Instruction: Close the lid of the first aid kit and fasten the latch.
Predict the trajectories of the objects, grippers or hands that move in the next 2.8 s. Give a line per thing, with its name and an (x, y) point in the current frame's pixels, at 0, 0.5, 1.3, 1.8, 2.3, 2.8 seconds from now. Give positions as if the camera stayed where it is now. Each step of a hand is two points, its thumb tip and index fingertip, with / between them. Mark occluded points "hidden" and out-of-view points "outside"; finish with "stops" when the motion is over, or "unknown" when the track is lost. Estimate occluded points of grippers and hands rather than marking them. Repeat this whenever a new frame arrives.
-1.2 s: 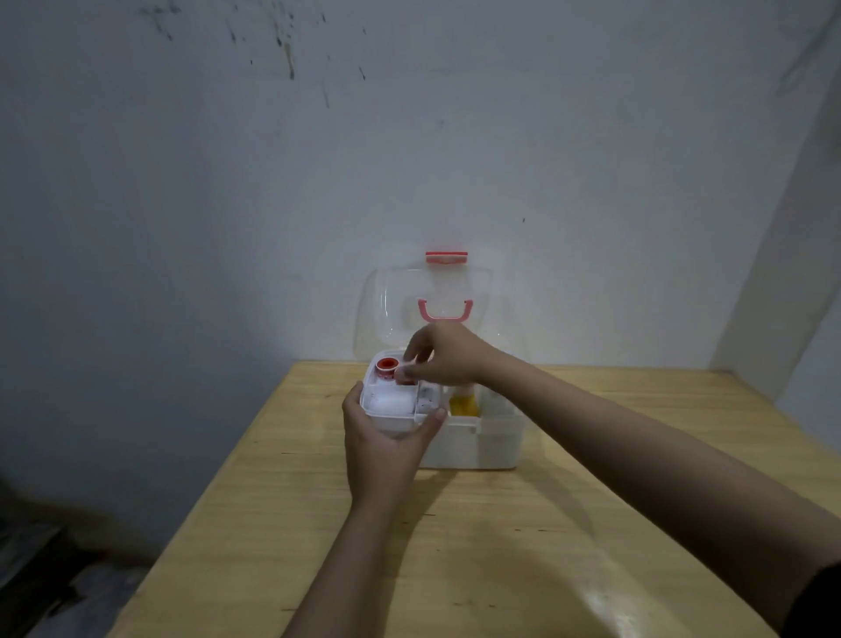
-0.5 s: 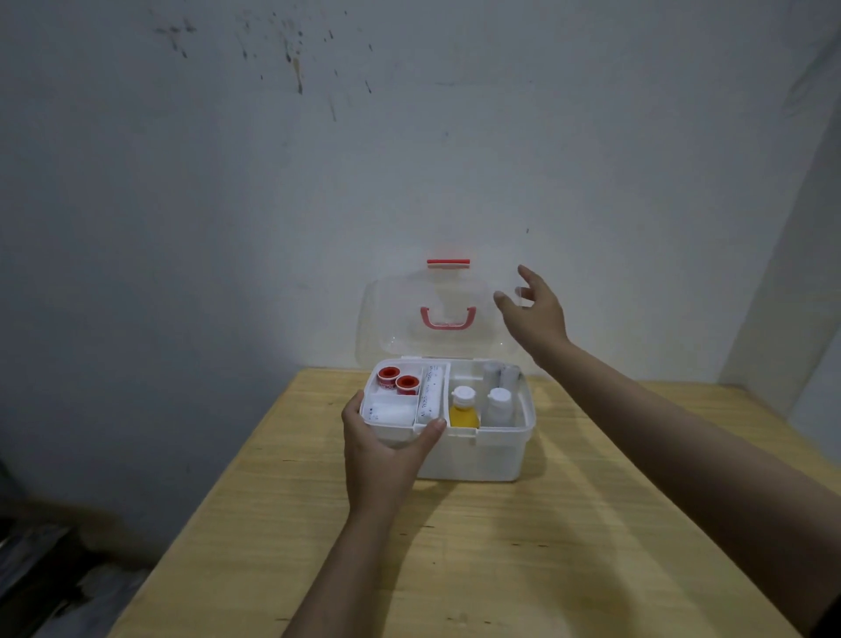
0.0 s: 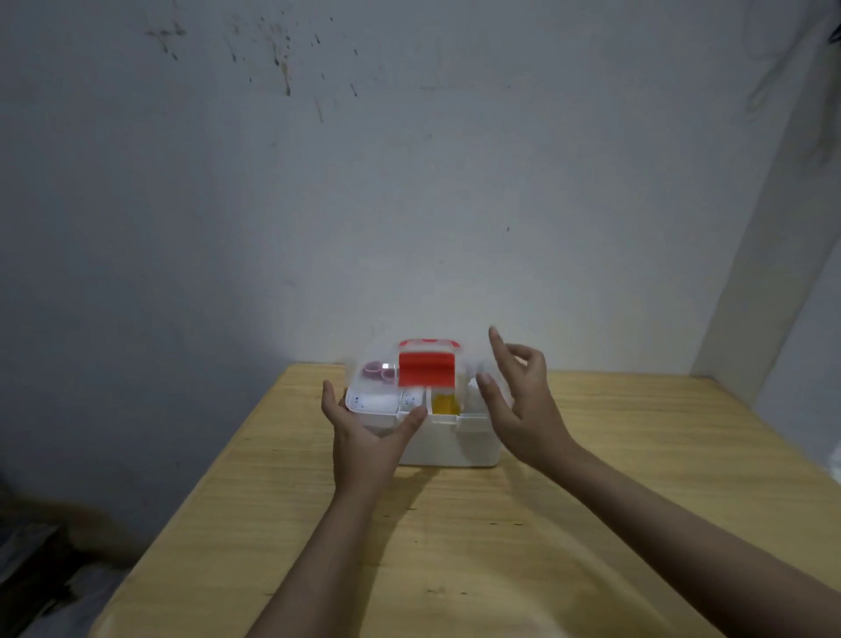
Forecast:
white first aid kit with clear lid and red latch: (430, 409) (428, 409) (428, 412) (429, 411) (435, 387) (439, 365)
small red and white medical tape roll: (390, 374) (390, 374) (390, 374) (390, 374) (403, 358) (411, 339)
left hand: (426, 411)/(332, 376) (378, 383)/(357, 371) (382, 387)/(358, 371) (383, 387)/(358, 370) (395, 364)/(370, 351) (402, 340)/(378, 331)
right hand: (479, 375)/(497, 326) (471, 409)/(477, 371) (451, 377)/(468, 370) (432, 421)/(466, 368) (442, 395)/(472, 350) (436, 370)/(468, 328)

